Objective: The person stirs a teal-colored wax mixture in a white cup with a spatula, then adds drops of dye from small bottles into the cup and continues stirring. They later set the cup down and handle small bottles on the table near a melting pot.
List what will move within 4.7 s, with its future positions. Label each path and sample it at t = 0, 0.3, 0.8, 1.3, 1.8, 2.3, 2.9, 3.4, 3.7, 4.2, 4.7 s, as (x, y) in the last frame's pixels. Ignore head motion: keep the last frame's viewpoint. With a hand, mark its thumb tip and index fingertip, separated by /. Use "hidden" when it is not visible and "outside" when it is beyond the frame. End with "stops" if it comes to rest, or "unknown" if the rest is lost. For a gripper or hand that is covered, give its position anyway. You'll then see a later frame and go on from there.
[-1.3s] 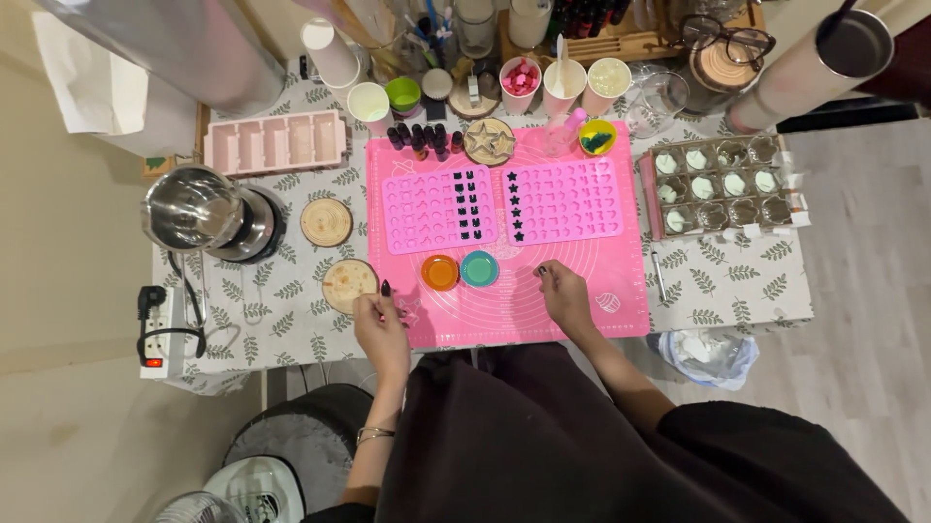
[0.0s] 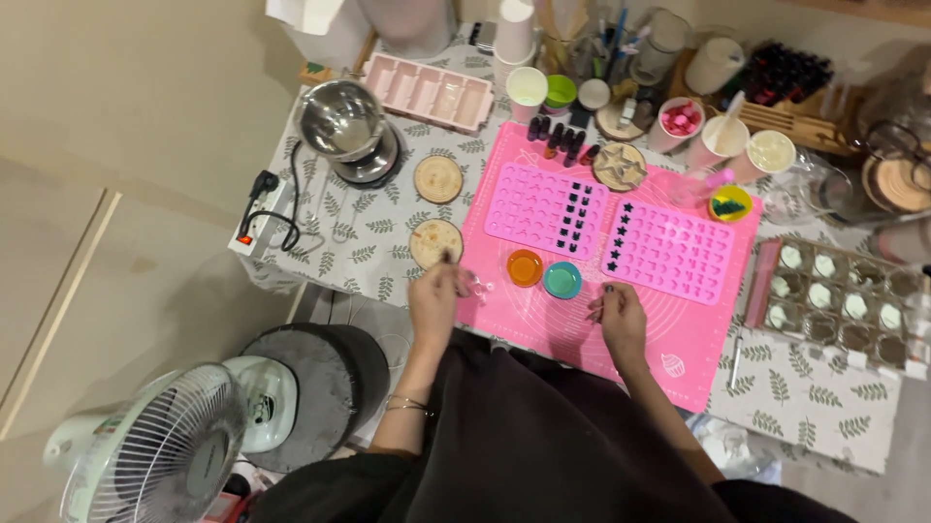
stainless steel melting pot: (342, 119) (342, 119) (334, 116) (317, 112) (326, 116) (326, 114) (330, 118) (321, 116) (326, 114) (319, 113) (317, 116)
thin wooden stick: hidden hidden hidden hidden hidden hidden (523, 81) (517, 102) (511, 96) (523, 129) (523, 138)
left hand: (451, 264)/(464, 275) (331, 220)/(290, 207) (324, 190)/(321, 190) (309, 175)/(308, 188) (317, 179)/(318, 194) (315, 181)/(317, 194) (313, 184)/(314, 199) (308, 181)/(307, 195) (312, 182)/(312, 196) (306, 179)/(302, 195) (305, 182)/(302, 197)
right hand: (609, 291)/(601, 287) (584, 266)/(584, 255) (498, 105)/(505, 95) outside outside (526, 21)/(537, 2) (508, 74)/(522, 56) (501, 99)/(514, 80) (500, 106)/(510, 91) (508, 122)/(519, 110) (508, 131)/(519, 119)

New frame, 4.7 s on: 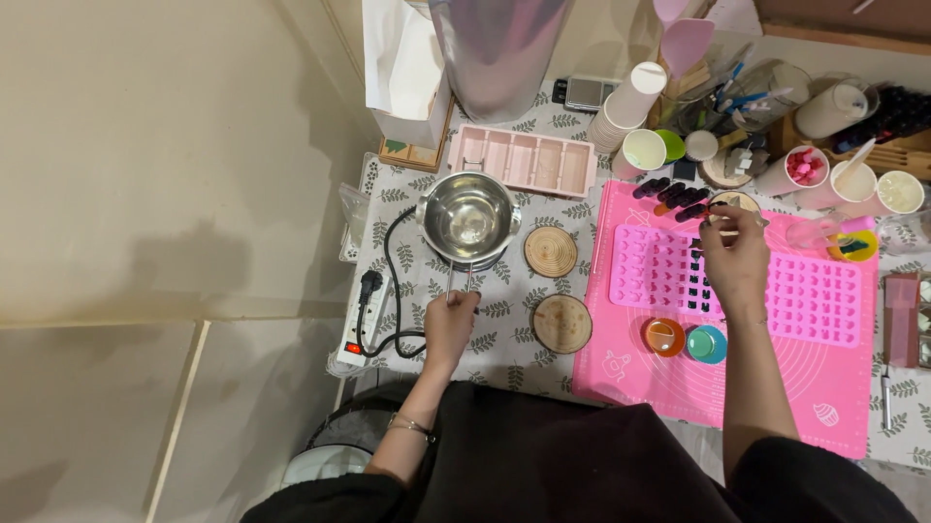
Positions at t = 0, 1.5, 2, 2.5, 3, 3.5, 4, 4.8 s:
stainless steel melting pot: (468, 216) (468, 209) (476, 209) (489, 202) stops
thin wooden stick: (727, 232) (739, 165) (789, 208) (840, 172) (836, 228) (819, 228) (796, 217) (704, 231)
left hand: (475, 295)/(474, 312) (474, 291)/(475, 304) (485, 287)/(487, 296) (502, 278)/(501, 291) (491, 285)/(490, 300) stops
right hand: (708, 225)/(716, 211) (721, 163)/(727, 153) (785, 212)/(791, 205) (848, 158)/(824, 174) (825, 219)/(821, 215) (812, 219)/(807, 213) (792, 213)/(788, 207) (688, 230)/(687, 224)

